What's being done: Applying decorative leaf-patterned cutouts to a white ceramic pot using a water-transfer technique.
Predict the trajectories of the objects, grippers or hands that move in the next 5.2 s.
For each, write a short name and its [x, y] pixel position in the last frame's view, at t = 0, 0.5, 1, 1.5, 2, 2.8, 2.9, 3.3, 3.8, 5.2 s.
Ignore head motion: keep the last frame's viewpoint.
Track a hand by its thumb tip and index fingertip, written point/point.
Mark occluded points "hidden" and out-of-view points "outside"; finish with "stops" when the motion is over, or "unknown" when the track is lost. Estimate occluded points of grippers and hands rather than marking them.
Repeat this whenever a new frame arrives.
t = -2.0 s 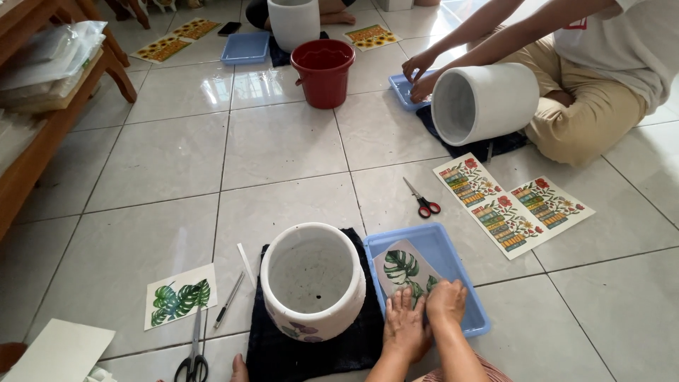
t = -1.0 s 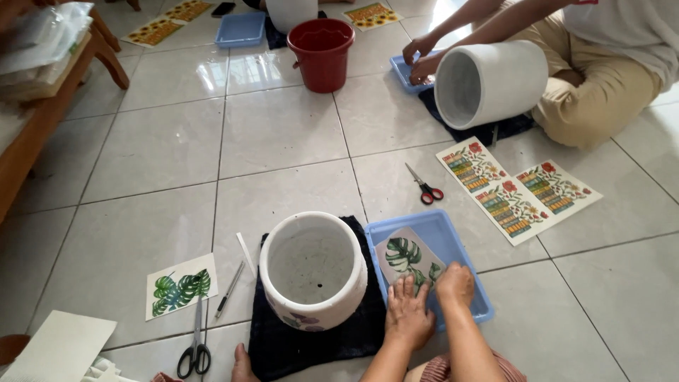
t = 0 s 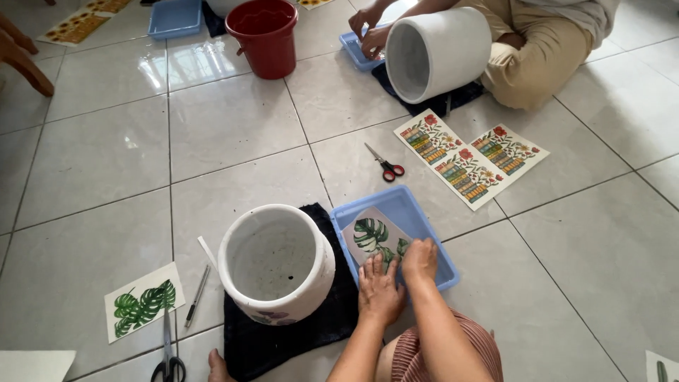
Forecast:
left hand: [401, 282]/[392, 258] [407, 283]/[394, 259] [404, 284]/[395, 260] [402, 288]/[392, 257] [402, 287]/[389, 259] [403, 287]/[385, 255] [402, 286]/[383, 257] [403, 283]/[380, 250] [401, 272]/[393, 250] [398, 259]/[396, 242]
right hand: [414, 251]/[413, 251] [410, 254]/[411, 254] [417, 248]/[416, 247] [413, 245]/[417, 249] [411, 247]/[414, 251] [410, 252]/[413, 255] [404, 247]/[413, 254] [406, 254]/[410, 257] [402, 252]/[406, 253] [425, 272]/[416, 256]

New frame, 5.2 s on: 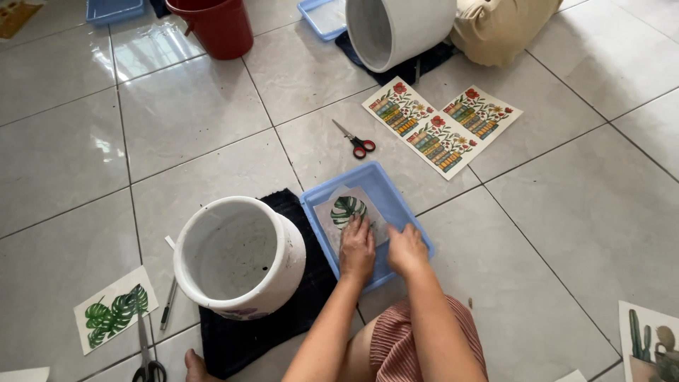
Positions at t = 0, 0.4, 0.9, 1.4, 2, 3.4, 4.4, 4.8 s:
left hand: [370, 234]/[367, 217] [373, 233]/[370, 220] [376, 233]/[373, 218] [373, 231]/[371, 217] [376, 254]/[362, 212] [371, 237]/[359, 211] stops
right hand: [398, 244]/[389, 229] [383, 246]/[377, 237] [381, 237]/[378, 230] [389, 236]/[377, 211] [386, 208]/[376, 222] [375, 217]/[378, 216] [369, 208]/[373, 207] [370, 204]/[373, 208]

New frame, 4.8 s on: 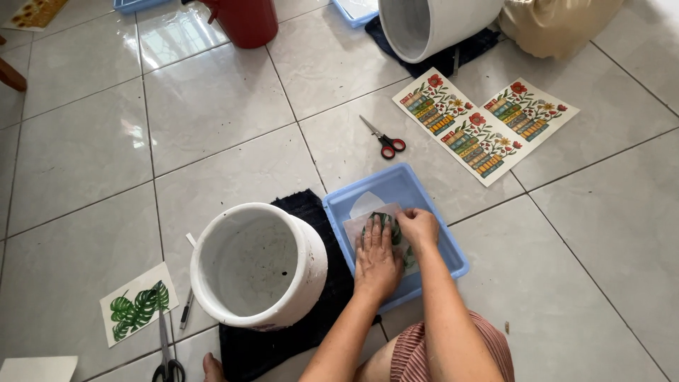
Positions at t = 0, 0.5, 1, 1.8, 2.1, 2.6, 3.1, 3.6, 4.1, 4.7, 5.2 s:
monstera leaf transfer decal: [385, 233] [383, 234] [383, 233] [387, 230] [386, 227] [383, 225] [382, 219] stops
left hand: [399, 252]/[387, 224] [397, 250]/[386, 222] [398, 251]/[386, 223] [395, 251]/[377, 219] [394, 249]/[376, 218] [389, 245]/[378, 219] [379, 243]/[378, 228] [439, 271]/[414, 235] [423, 250]/[406, 250] [425, 250]/[406, 247] [414, 243]/[402, 250]
right hand: [399, 215]/[403, 218] [398, 217]/[400, 216] [393, 217]/[397, 212] [398, 207]/[401, 210] [392, 213]/[395, 216] [400, 202]/[388, 210] [405, 187]/[390, 194] [403, 194]/[391, 193] [404, 189]/[398, 193] [404, 186]/[396, 189] [403, 184]/[393, 187]

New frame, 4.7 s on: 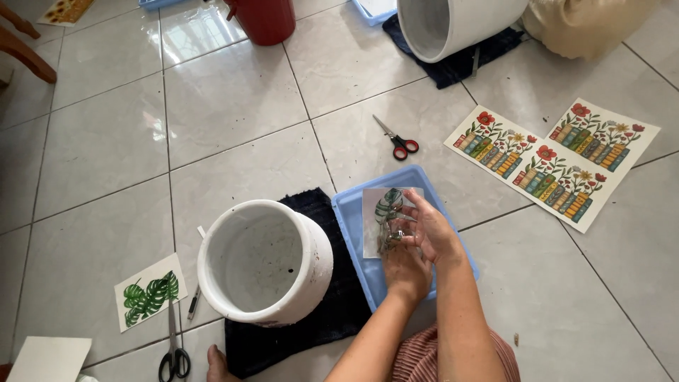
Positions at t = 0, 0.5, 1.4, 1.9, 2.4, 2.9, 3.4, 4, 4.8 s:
monstera leaf transfer decal: [389, 216] [388, 214] [386, 210] [385, 211] [387, 207] [382, 209] [376, 227] [395, 224] [386, 228]
white decal backing paper: [379, 224] [380, 223] [378, 221] [377, 222] [377, 222] [389, 209] stops
left hand: [431, 253]/[412, 248] [420, 245]/[408, 252] [385, 231]/[387, 216] [406, 224]/[390, 196] [405, 222]/[391, 193] [419, 239]/[399, 220] [423, 281]/[406, 259] [392, 253]/[380, 227] [319, 278]/[292, 267]
right hand: [411, 187]/[404, 189] [410, 185]/[401, 186] [410, 180]/[402, 183] [410, 181]/[401, 185] [410, 182]/[401, 184] [400, 181]/[392, 179] [406, 203]/[395, 206] [422, 212]/[427, 214] [403, 255]/[413, 256]

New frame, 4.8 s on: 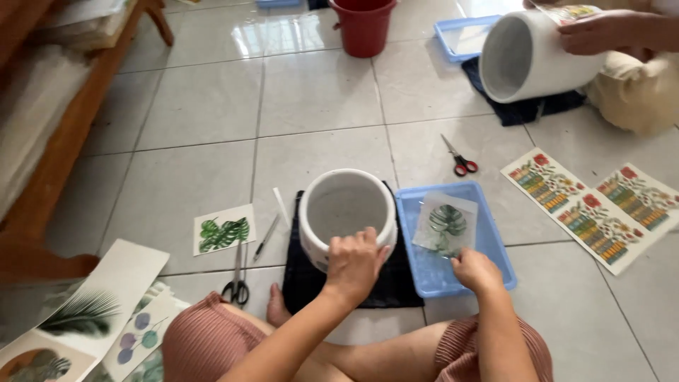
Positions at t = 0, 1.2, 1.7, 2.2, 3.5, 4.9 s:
white ceramic pot with purple leaf design: [347, 221] [360, 234] [350, 224] [348, 230] [354, 227] [343, 224]
monstera leaf transfer decal: [446, 227] [411, 201] [411, 201] [411, 201] [465, 231] [412, 201]
left hand: [389, 251]/[368, 236] [358, 183]/[352, 203] [337, 168]/[345, 185] [329, 168]/[338, 178] [332, 171]/[338, 188] [317, 171]/[322, 168]
right hand: [450, 259]/[456, 263] [445, 259]/[443, 276] [444, 233]/[441, 242] [339, 172]/[334, 189] [491, 251]/[498, 270] [430, 183]/[424, 175]

